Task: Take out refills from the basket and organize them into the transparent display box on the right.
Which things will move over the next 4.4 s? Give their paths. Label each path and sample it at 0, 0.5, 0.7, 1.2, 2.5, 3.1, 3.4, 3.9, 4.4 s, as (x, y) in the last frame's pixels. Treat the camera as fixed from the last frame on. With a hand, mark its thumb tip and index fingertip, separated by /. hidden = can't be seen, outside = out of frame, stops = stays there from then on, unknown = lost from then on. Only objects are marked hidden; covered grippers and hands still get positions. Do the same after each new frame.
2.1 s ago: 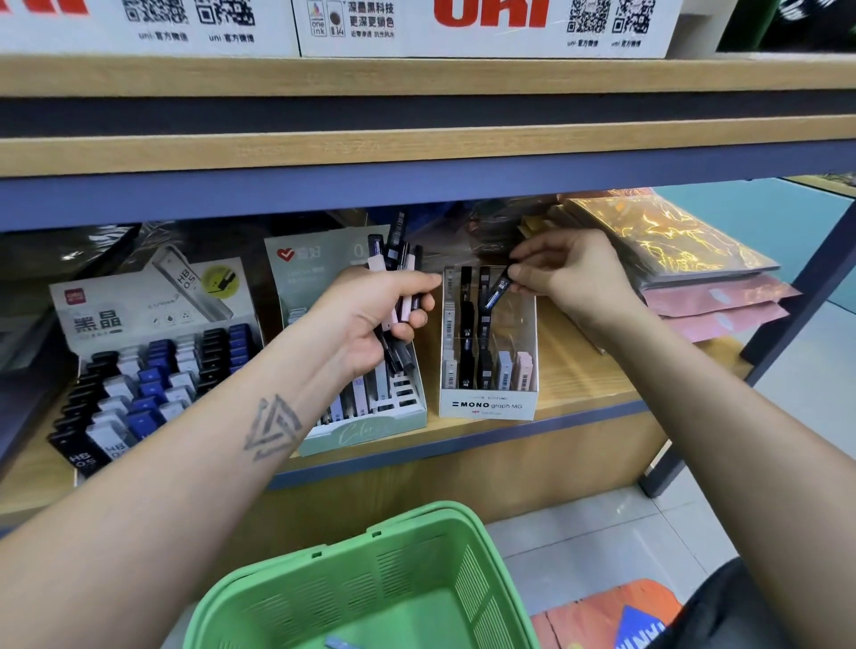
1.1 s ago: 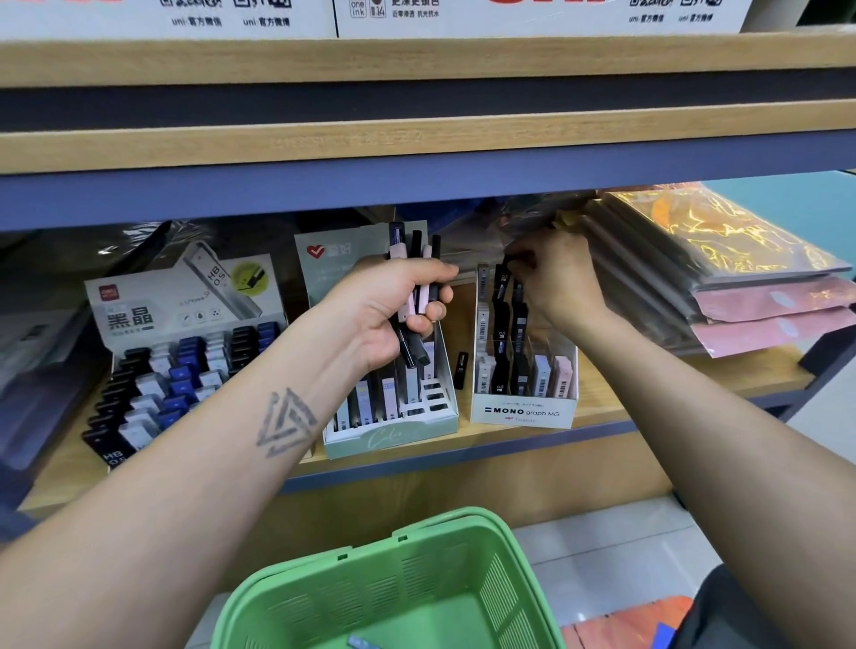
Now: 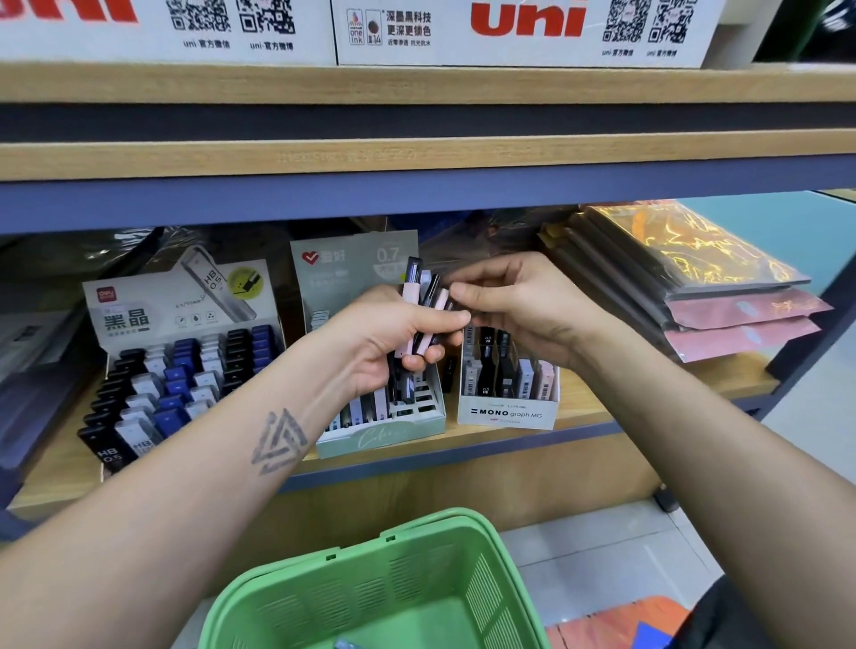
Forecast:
bunch of lead refill cases: (416, 314) (415, 324) (423, 320) (436, 315) (415, 303) (421, 337) (417, 340) (425, 332) (453, 337)
black refill case: (443, 302) (473, 301) (479, 301) (486, 301) (505, 289) hidden hidden hidden hidden
pink refill case: hidden hidden hidden hidden (432, 287) (447, 327) (461, 321) (482, 317) (517, 331)
left hand: (468, 323)/(461, 321) (459, 333)/(452, 325) (467, 335)/(453, 323) (477, 327)/(460, 320) (462, 299)/(451, 299) (463, 305)/(476, 329) (461, 311)/(476, 326) (471, 310)/(468, 316) (499, 327)/(496, 335)
right hand: (459, 292)/(449, 283) (492, 293)/(476, 270) (498, 300)/(483, 279) (507, 300)/(493, 275) (520, 280)/(510, 270) (463, 298)/(450, 290) (479, 300)/(474, 287) (506, 325)/(504, 315) (525, 338)/(518, 306)

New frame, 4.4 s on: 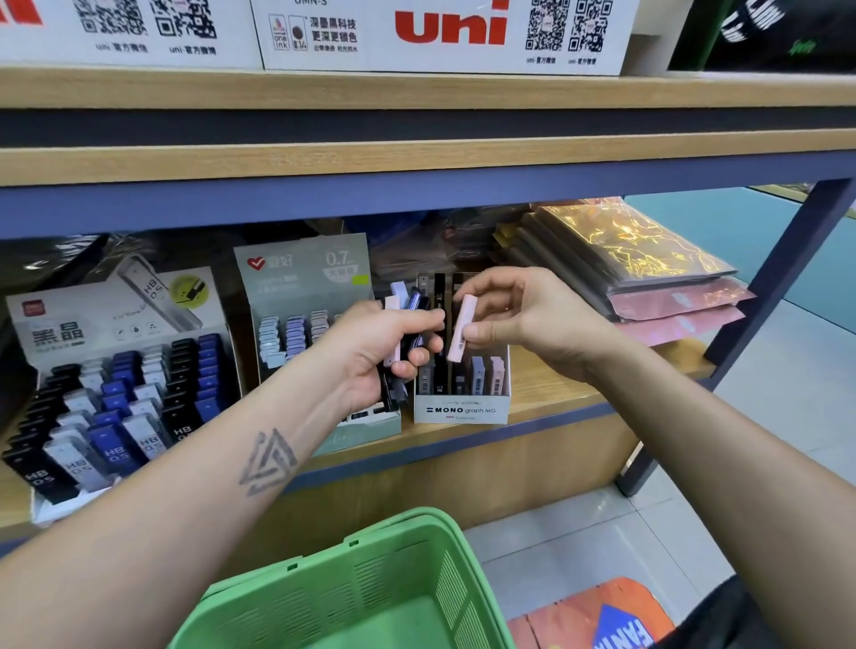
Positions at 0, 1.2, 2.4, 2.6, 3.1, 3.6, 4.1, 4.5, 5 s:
bunch of lead refill cases: (400, 337) (397, 331) (397, 336) (397, 341) (392, 355) (392, 356) (377, 328) (362, 324) (361, 320)
pink refill case: (461, 328) (499, 313) (492, 334) (492, 333) (489, 332) (486, 331) stops
black refill case: hidden hidden hidden hidden (426, 344) (434, 331) (480, 277) (463, 273) (446, 279)
pink refill case: hidden hidden hidden hidden (384, 345) (385, 348) (373, 338) (364, 331) (353, 323)
light blue refill case: hidden hidden hidden hidden (403, 306) (399, 309) (377, 275) (366, 269) (368, 268)
left hand: (444, 325)/(442, 333) (436, 324)/(427, 321) (438, 330)/(430, 331) (443, 335)/(439, 338) (431, 325)/(444, 332) (432, 335)/(440, 342) (417, 303)/(419, 309) (403, 297)/(405, 300) (398, 293)/(408, 302)
right hand: (469, 335)/(461, 304) (504, 297)/(504, 287) (510, 318)/(499, 318) (503, 310)/(496, 308) (443, 327)/(430, 313) (451, 308)/(443, 299) (498, 262)/(502, 249) (478, 252)/(472, 236) (456, 262)/(451, 251)

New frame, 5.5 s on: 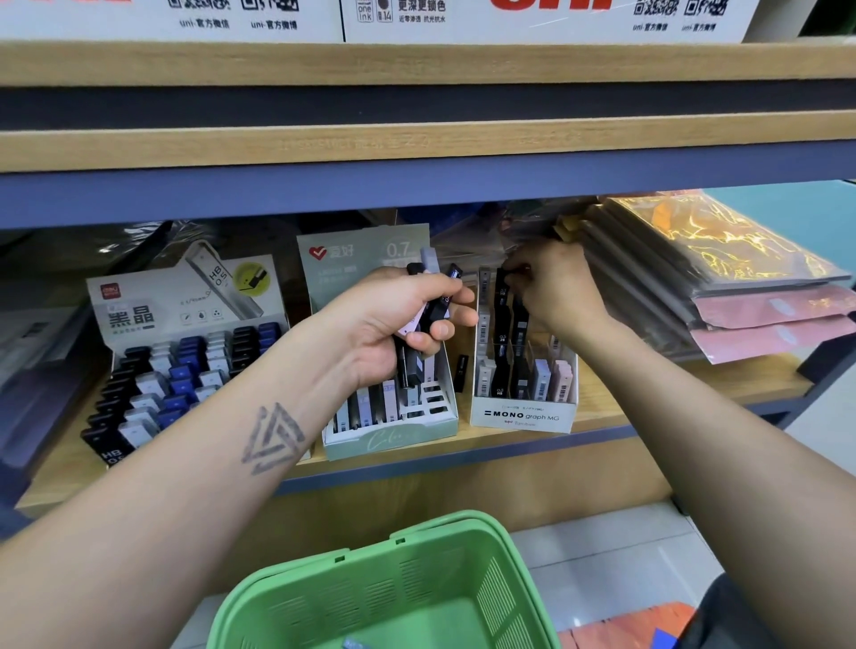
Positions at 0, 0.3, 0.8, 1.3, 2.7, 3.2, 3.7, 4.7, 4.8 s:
bunch of lead refill cases: (420, 316) (423, 321) (425, 344) (418, 328) (427, 345) (420, 351) (430, 324) (443, 330) (442, 331)
black refill case: hidden (444, 308) (464, 320) (456, 310) (518, 288) hidden hidden hidden hidden
pink refill case: (412, 321) (415, 329) (422, 344) hidden (438, 318) (437, 332) (492, 309) (520, 308) (519, 305)
light blue refill case: (431, 262) (435, 269) (441, 288) (426, 269) hidden hidden (433, 272) (447, 282) (446, 281)
left hand: (460, 292)/(470, 302) (466, 299)/(474, 312) (473, 307)/(482, 326) (467, 286)/(459, 302) (456, 269)/(468, 315) (444, 284)/(453, 315) (472, 284)/(467, 304) (485, 317)/(488, 317) (485, 312)/(487, 315)
right hand: (515, 270)/(505, 263) (522, 272)/(506, 264) (483, 291)/(473, 281) (471, 315)/(464, 285) (516, 270)/(502, 266) (467, 324)/(461, 314) (524, 322)/(511, 310) (542, 336)/(527, 296) (541, 329)/(531, 292)

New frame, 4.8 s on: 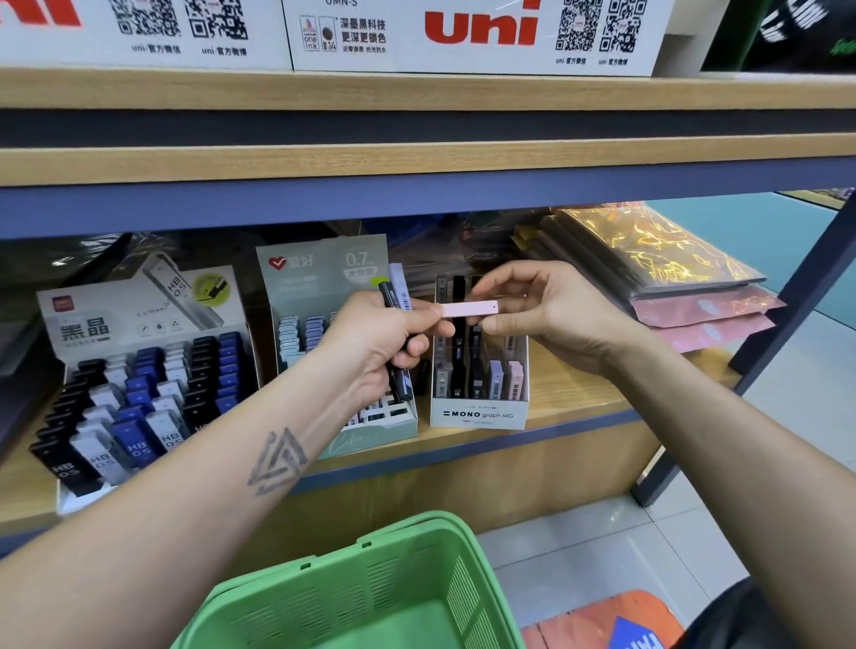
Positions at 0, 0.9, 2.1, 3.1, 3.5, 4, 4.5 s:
bunch of lead refill cases: (397, 335) (407, 347) (404, 384) (394, 373) (399, 361) stops
pink refill case: (468, 309) (514, 333) hidden hidden hidden (510, 340) (510, 340)
light blue refill case: (400, 288) (420, 308) (451, 332) (453, 328) (454, 350) (498, 300) (493, 335)
left hand: (436, 316)/(439, 319) (441, 314)/(451, 337) (452, 345)/(465, 362) (436, 332)/(443, 345) (450, 309)/(445, 331) (426, 309)/(445, 323) (426, 308)/(446, 327)
right hand: (488, 331)/(478, 296) (520, 313)/(516, 303) (463, 315)/(455, 304) (471, 331)/(463, 319) (451, 342)/(444, 317) (511, 280)/(507, 270) (502, 310)/(488, 307)

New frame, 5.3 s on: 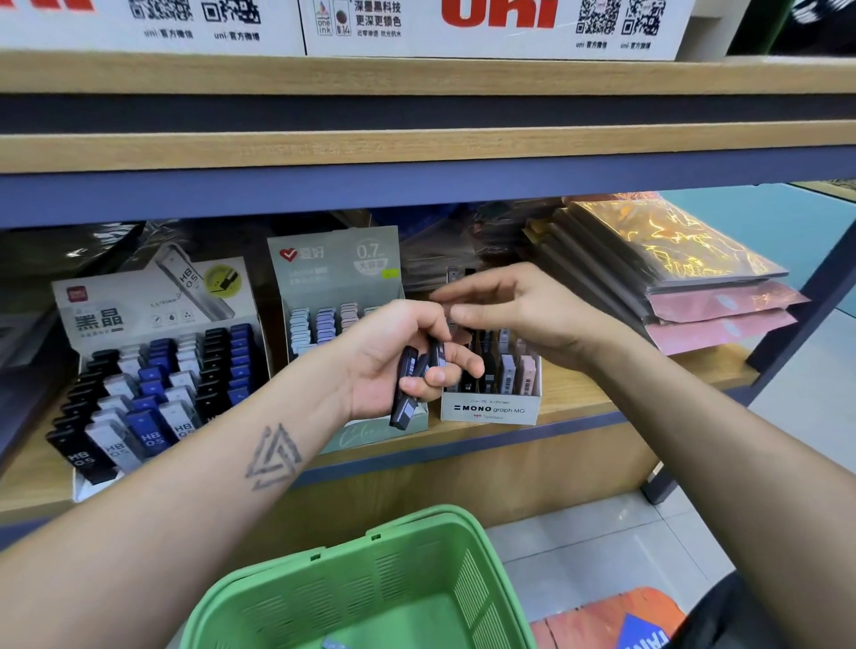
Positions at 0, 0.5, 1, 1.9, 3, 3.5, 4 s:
bunch of lead refill cases: (409, 381) (393, 384) (399, 376) (397, 383) (400, 366) (392, 369) (394, 360)
black refill case: (436, 355) (458, 309) (464, 305) (481, 301) (511, 272) (488, 291) hidden
left hand: (443, 344)/(459, 338) (437, 334)/(459, 347) (450, 328)/(461, 340) (460, 324)/(454, 329) (443, 313)/(446, 315) (434, 317)/(439, 319) (414, 305)/(426, 305)
right hand: (455, 321)/(439, 302) (476, 306)/(468, 290) (494, 300)/(478, 287) (480, 302)/(478, 270) (523, 257)/(517, 239) (499, 281)/(488, 265) (451, 302)/(452, 299)

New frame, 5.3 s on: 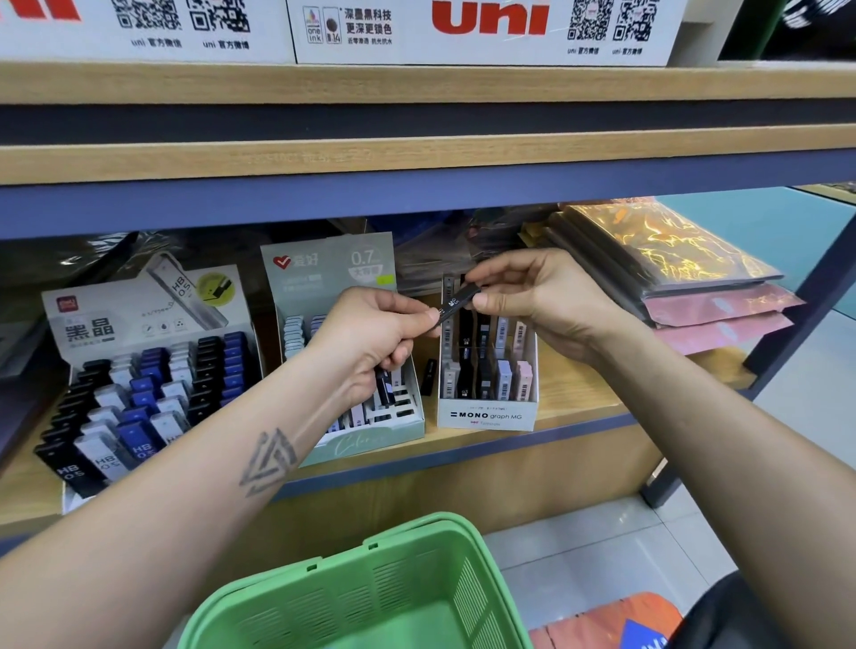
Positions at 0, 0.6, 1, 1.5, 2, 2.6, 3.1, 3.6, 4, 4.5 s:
black refill case: (456, 302) (492, 278) (486, 295) hidden hidden hidden hidden hidden hidden hidden
black refill case: hidden (400, 359) (428, 371) (426, 351) (434, 302) (474, 270) (516, 266) (496, 288) stops
left hand: (433, 318)/(429, 321) (402, 337)/(422, 315) (414, 358)/(434, 313) (412, 341)/(426, 289) (411, 327)/(409, 308) (443, 379)/(447, 335) (441, 378)/(448, 336) (444, 369)/(451, 329) (441, 371)/(448, 345) (438, 368)/(447, 341)
right hand: (477, 309)/(471, 280) (509, 253)/(500, 235) (494, 275)/(487, 265) (471, 291)/(464, 286) (466, 293)/(467, 272) (485, 255)/(480, 242) (530, 245)/(523, 233) (513, 263)/(501, 256) (513, 280)/(500, 275) (509, 278)/(495, 272)

